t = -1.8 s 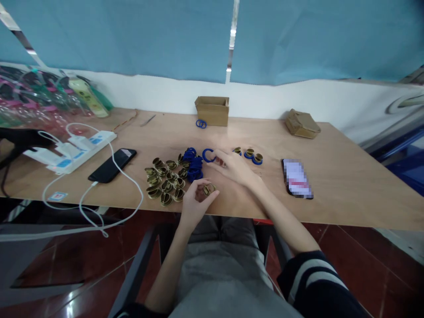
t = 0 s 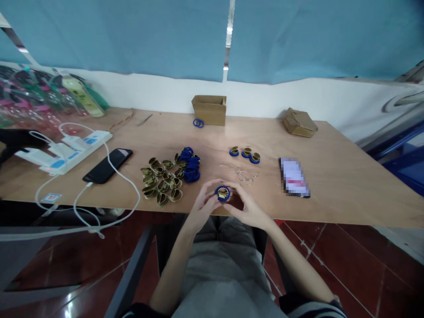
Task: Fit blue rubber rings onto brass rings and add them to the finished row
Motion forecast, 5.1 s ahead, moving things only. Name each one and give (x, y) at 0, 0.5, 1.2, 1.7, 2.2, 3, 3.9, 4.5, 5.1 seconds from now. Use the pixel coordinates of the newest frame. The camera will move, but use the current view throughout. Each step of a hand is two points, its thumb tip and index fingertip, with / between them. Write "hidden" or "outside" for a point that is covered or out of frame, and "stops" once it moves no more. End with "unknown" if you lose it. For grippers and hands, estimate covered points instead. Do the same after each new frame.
left hand: (219, 194)/(219, 182) (220, 195)/(220, 182) (221, 197)/(222, 183) (221, 199)/(222, 184) (220, 194)/(223, 186) (220, 195)/(223, 187) (228, 203)/(223, 190) (229, 204)/(224, 192) (229, 204)/(225, 193)
right hand: (225, 205)/(222, 184) (229, 197)/(224, 185) (228, 200)/(224, 189) (229, 201)/(226, 193) (231, 198)/(222, 191) (230, 197)/(224, 189) (239, 184)/(244, 180) (243, 180)/(245, 180) (241, 179)/(242, 179)

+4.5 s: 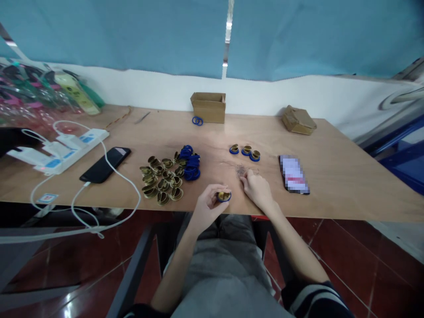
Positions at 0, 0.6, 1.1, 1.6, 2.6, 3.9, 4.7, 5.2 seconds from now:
right hand: (243, 178)/(245, 178) (241, 177)/(242, 177) (242, 175)/(243, 175) (241, 174)/(238, 171) (242, 175)/(239, 174) (241, 177)/(238, 170) (241, 175)/(238, 171) (241, 176)/(238, 176)

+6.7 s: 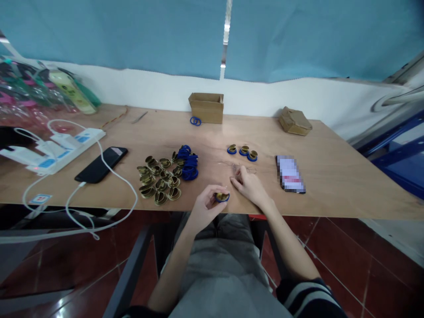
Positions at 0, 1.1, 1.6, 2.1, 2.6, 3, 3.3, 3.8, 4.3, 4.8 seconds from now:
left hand: (228, 202)/(226, 192) (226, 201)/(226, 193) (229, 205)/(221, 185) (226, 202)/(212, 187) (225, 200)/(217, 189) (224, 201)/(219, 189) (225, 202)/(223, 187) (225, 201)/(223, 188) (220, 200)/(221, 189) (219, 200)/(222, 190)
right hand: (233, 178)/(235, 176) (236, 181)/(242, 184) (238, 180)/(237, 180) (238, 178)/(241, 184) (225, 190)/(230, 198) (223, 194)/(230, 200) (225, 193)/(233, 199) (225, 193)/(234, 199) (222, 194)/(229, 198) (223, 198)/(231, 199)

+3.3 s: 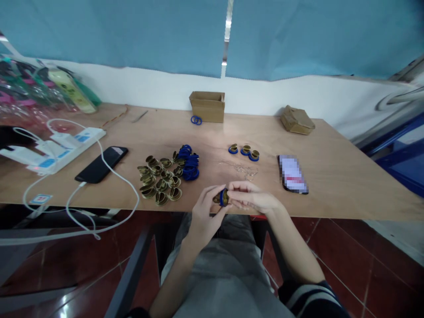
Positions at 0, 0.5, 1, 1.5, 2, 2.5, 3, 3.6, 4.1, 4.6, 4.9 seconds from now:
left hand: (227, 202)/(224, 187) (227, 202)/(225, 189) (221, 201)/(223, 190) (221, 201)/(224, 191) (224, 201)/(228, 190) (226, 202)/(224, 188) (228, 203)/(220, 187) (230, 200)/(221, 187) (218, 198)/(217, 190) (215, 198)/(216, 189) (218, 196)/(216, 190)
right hand: (227, 193)/(235, 199) (226, 194)/(235, 199) (224, 195)/(231, 198) (224, 199)/(233, 200) (226, 199)/(235, 199) (224, 190)/(227, 193) (225, 194)/(228, 199) (225, 189)/(228, 195) (216, 199)/(223, 195) (216, 196)/(219, 193) (218, 193)/(219, 194)

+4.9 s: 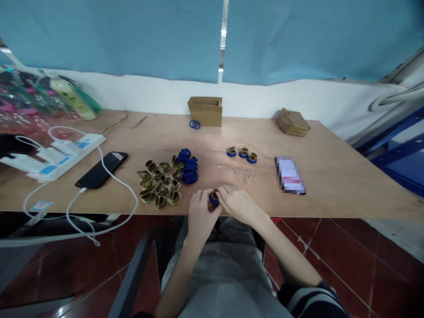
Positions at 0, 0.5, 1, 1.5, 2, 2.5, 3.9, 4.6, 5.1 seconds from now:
brass ring: (214, 196) (230, 162) (236, 156) stops
blue rubber ring: (213, 200) (228, 165) (235, 159) stops
brass ring: hidden hidden hidden hidden hidden hidden (190, 199) (216, 195) (217, 193)
blue rubber ring: hidden hidden hidden hidden hidden hidden (193, 198) (214, 193) (217, 191)
left hand: (217, 199)/(215, 193) (219, 199)/(216, 194) (217, 199)/(217, 195) (213, 196)/(215, 195) (194, 158)/(197, 158) (189, 167)/(189, 167) (194, 202)/(192, 193) (214, 199)/(212, 186) (213, 190)/(216, 188)
right hand: (217, 195)/(218, 197) (234, 161)/(233, 160) (239, 154)/(238, 153) (239, 152)/(239, 152) (239, 175)/(240, 175) (236, 179)/(233, 180) (228, 185)/(226, 189) (220, 194)/(218, 198) (225, 190)/(221, 182)

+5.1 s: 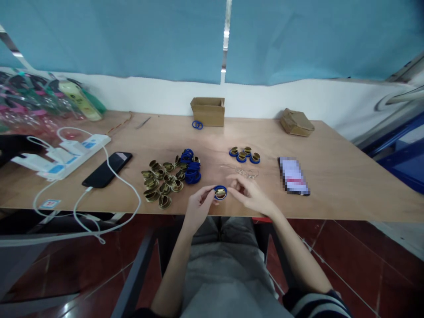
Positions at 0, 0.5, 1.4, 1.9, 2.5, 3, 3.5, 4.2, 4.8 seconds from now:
brass ring: (220, 193) (221, 197) (220, 192) (221, 191) (220, 195) (211, 186) stops
left hand: (216, 191)/(219, 188) (218, 193)/(220, 192) (218, 195)/(217, 186) (219, 195)/(220, 187) (217, 189)/(216, 186) (216, 190)/(211, 182) (214, 190)/(213, 185) stops
right hand: (228, 190)/(223, 182) (226, 196)/(225, 199) (225, 195)/(219, 189) (225, 192)/(221, 189) (226, 190)/(221, 189) (241, 178)/(241, 177) (245, 179)/(251, 176) (246, 179)/(251, 177) (247, 180)/(252, 180)

